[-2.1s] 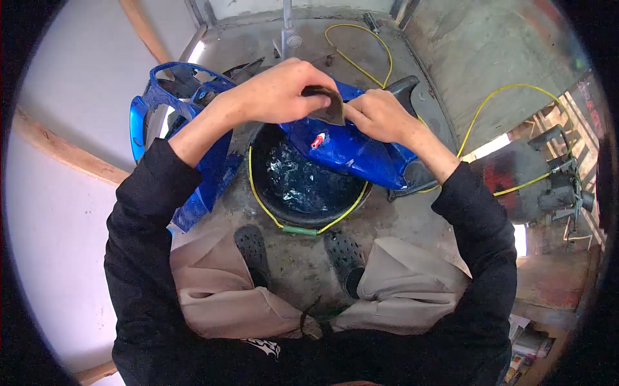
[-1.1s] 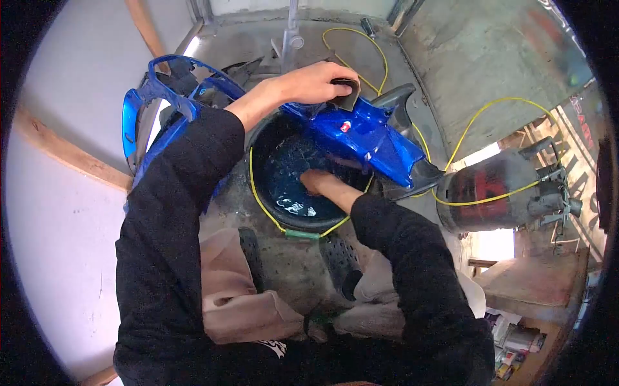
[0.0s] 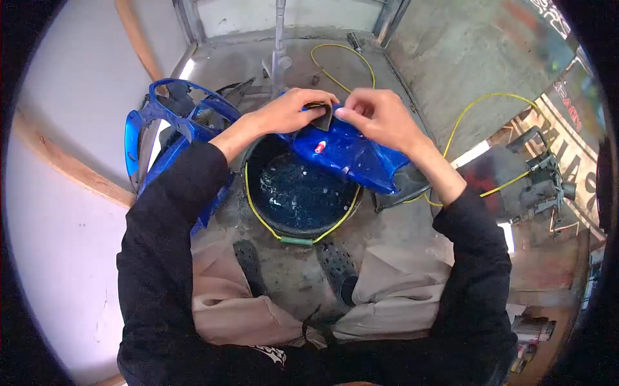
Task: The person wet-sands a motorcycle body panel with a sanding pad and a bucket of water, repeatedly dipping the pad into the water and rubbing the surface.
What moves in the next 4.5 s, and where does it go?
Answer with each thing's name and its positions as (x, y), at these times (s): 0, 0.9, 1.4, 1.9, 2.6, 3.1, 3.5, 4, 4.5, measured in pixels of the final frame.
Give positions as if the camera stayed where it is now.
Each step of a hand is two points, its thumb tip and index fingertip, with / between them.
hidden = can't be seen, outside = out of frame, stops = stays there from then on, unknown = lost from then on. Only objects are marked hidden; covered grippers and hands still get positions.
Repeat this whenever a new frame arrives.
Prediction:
blue motorcycle body panel with red sticker: (340, 150) (331, 160) (327, 159) (327, 158) (329, 154) stops
grey-olive sanding pad: (321, 116) (320, 165) (319, 162) (321, 177) (325, 173) (331, 173) (318, 144) (324, 150) (319, 157)
left hand: (322, 114)/(327, 112) (305, 183)/(319, 167) (303, 170)/(314, 156) (303, 186)/(318, 175) (313, 184)/(327, 173) (323, 186)/(333, 173) (309, 164)/(316, 152) (313, 161)/(317, 153) (303, 167)/(314, 159)
right hand: (337, 116)/(345, 117) (325, 152)/(346, 149) (326, 148)/(346, 148) (319, 148)/(342, 145) (323, 138)/(343, 141) (324, 137)/(344, 140) (322, 134)/(343, 141) (325, 128)/(345, 137) (324, 133)/(345, 141)

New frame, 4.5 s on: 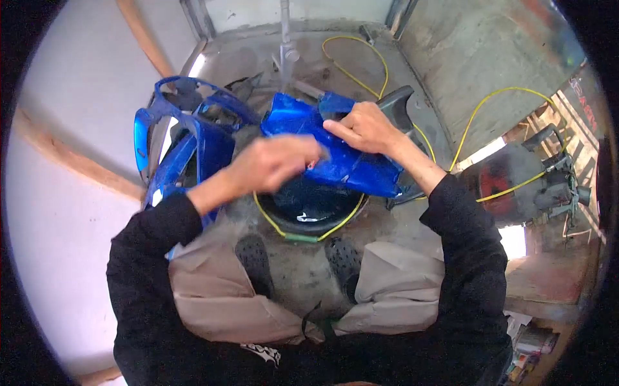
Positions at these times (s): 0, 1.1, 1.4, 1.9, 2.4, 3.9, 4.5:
grey-olive sanding pad: (320, 153) (328, 141) (320, 137) (318, 135) (317, 136) (320, 168) (315, 155)
left hand: (303, 164)/(315, 156) (322, 153)/(330, 144) (316, 149)/(323, 141) (318, 147)/(323, 138) (311, 148)/(318, 138) (303, 193)/(324, 171) (291, 164)/(308, 145)
right hand: (327, 129)/(350, 137) (328, 117)/(356, 129) (328, 114)/(352, 127) (328, 116)/(351, 128) (323, 121)/(344, 130) stops

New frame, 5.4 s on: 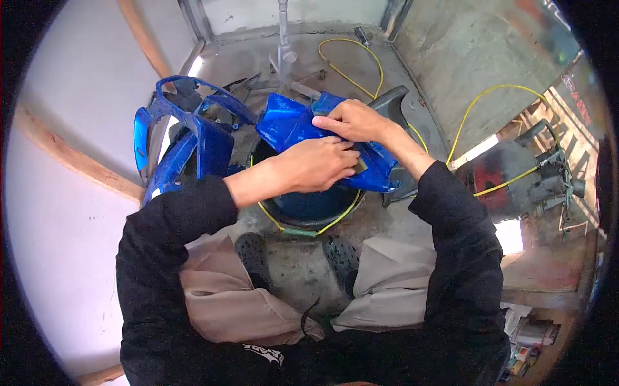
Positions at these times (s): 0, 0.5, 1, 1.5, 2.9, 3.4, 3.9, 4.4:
grey-olive sanding pad: (356, 162) (356, 166) (353, 164) (354, 161) (320, 142) (301, 129) (303, 128) (325, 144)
left hand: (350, 176)/(354, 164) (350, 170)/(356, 165) (347, 168)/(350, 162) (347, 169)/(351, 163) (315, 163)/(324, 153) (296, 143)/(303, 133) (299, 137)/(305, 130) (312, 154)/(320, 145)

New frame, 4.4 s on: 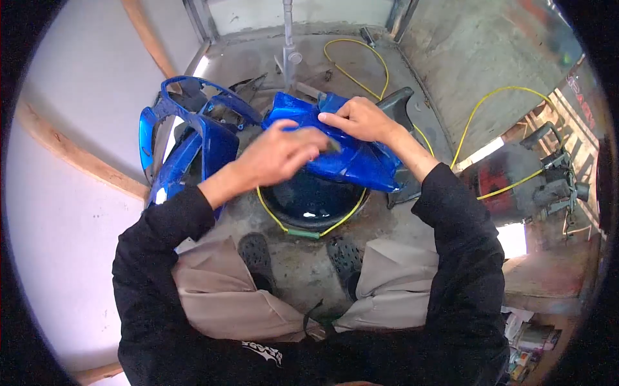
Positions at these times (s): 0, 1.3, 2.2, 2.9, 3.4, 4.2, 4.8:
grey-olive sanding pad: (329, 146) (337, 165) (337, 168) (311, 129) (328, 158) (343, 177) (339, 172)
left hand: (316, 156)/(324, 147) (327, 177)/(334, 165) (329, 183)/(339, 171) (305, 140)/(312, 131) (315, 161)/(321, 149) (335, 188)/(340, 176) (331, 185)/(338, 174)

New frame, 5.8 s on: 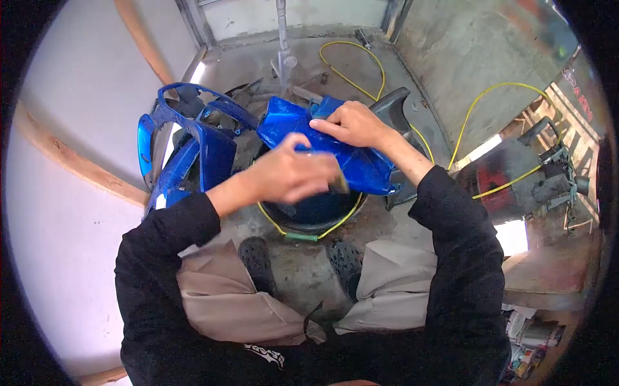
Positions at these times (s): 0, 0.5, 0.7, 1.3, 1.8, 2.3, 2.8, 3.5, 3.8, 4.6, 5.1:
grey-olive sanding pad: (335, 179) (333, 178) (308, 136) (317, 147) (301, 140) (294, 129) (304, 126) (313, 144) (321, 163) (322, 163) (277, 128)
left hand: (324, 186)/(332, 176) (321, 191)/(331, 181) (303, 153)/(309, 143) (304, 156)/(311, 146) (293, 158)/(304, 143) (284, 148)/(293, 128) (295, 148)/(303, 124) (297, 160)/(309, 144) (308, 169)/(317, 157) (308, 170)/(321, 163) (272, 116)/(275, 125)
right hand: (313, 127)/(340, 133) (314, 127)/(339, 133) (315, 126)/(340, 133) (317, 121)/(344, 128) (316, 122)/(343, 129) (319, 114)/(346, 125) (323, 107)/(349, 120) (320, 110)/(347, 122) (314, 119)/(338, 127) (314, 122)/(339, 128) (321, 139)/(344, 139)

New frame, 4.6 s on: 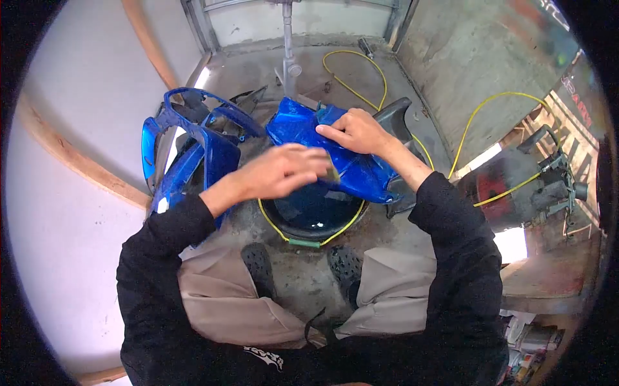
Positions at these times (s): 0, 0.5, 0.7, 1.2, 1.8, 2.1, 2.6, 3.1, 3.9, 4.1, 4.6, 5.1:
blue motorcycle body panel with red sticker: (332, 152) (331, 166) (333, 161) (336, 146) (335, 145) (335, 145) (334, 145) (334, 147) (330, 148) (331, 148) (331, 160) (338, 155)
grey-olive sanding pad: (327, 171) (282, 136) (281, 138) (286, 191) (300, 186) (296, 193) (296, 193) (298, 189) (280, 182) (270, 174) (274, 141) (310, 134)
left hand: (314, 178)/(326, 171) (278, 123)/(281, 132) (274, 120)/(278, 132) (283, 195)/(280, 186) (294, 186)/(293, 183) (294, 198)/(294, 187) (296, 192)/(295, 192) (296, 195)/(298, 184) (288, 190)/(290, 185) (275, 185)/(275, 175) (276, 135)/(286, 124) (299, 143)/(301, 134)
right hand: (319, 130)/(343, 137) (326, 147)/(348, 148) (323, 141)/(336, 139) (335, 116)/(347, 120) (334, 116)/(349, 123) (335, 116)/(349, 123) (334, 116)/(349, 124) (333, 117)/(347, 124) (329, 122)/(347, 129) (328, 123)/(347, 131) (318, 142)/(336, 145) (328, 129)/(339, 136)

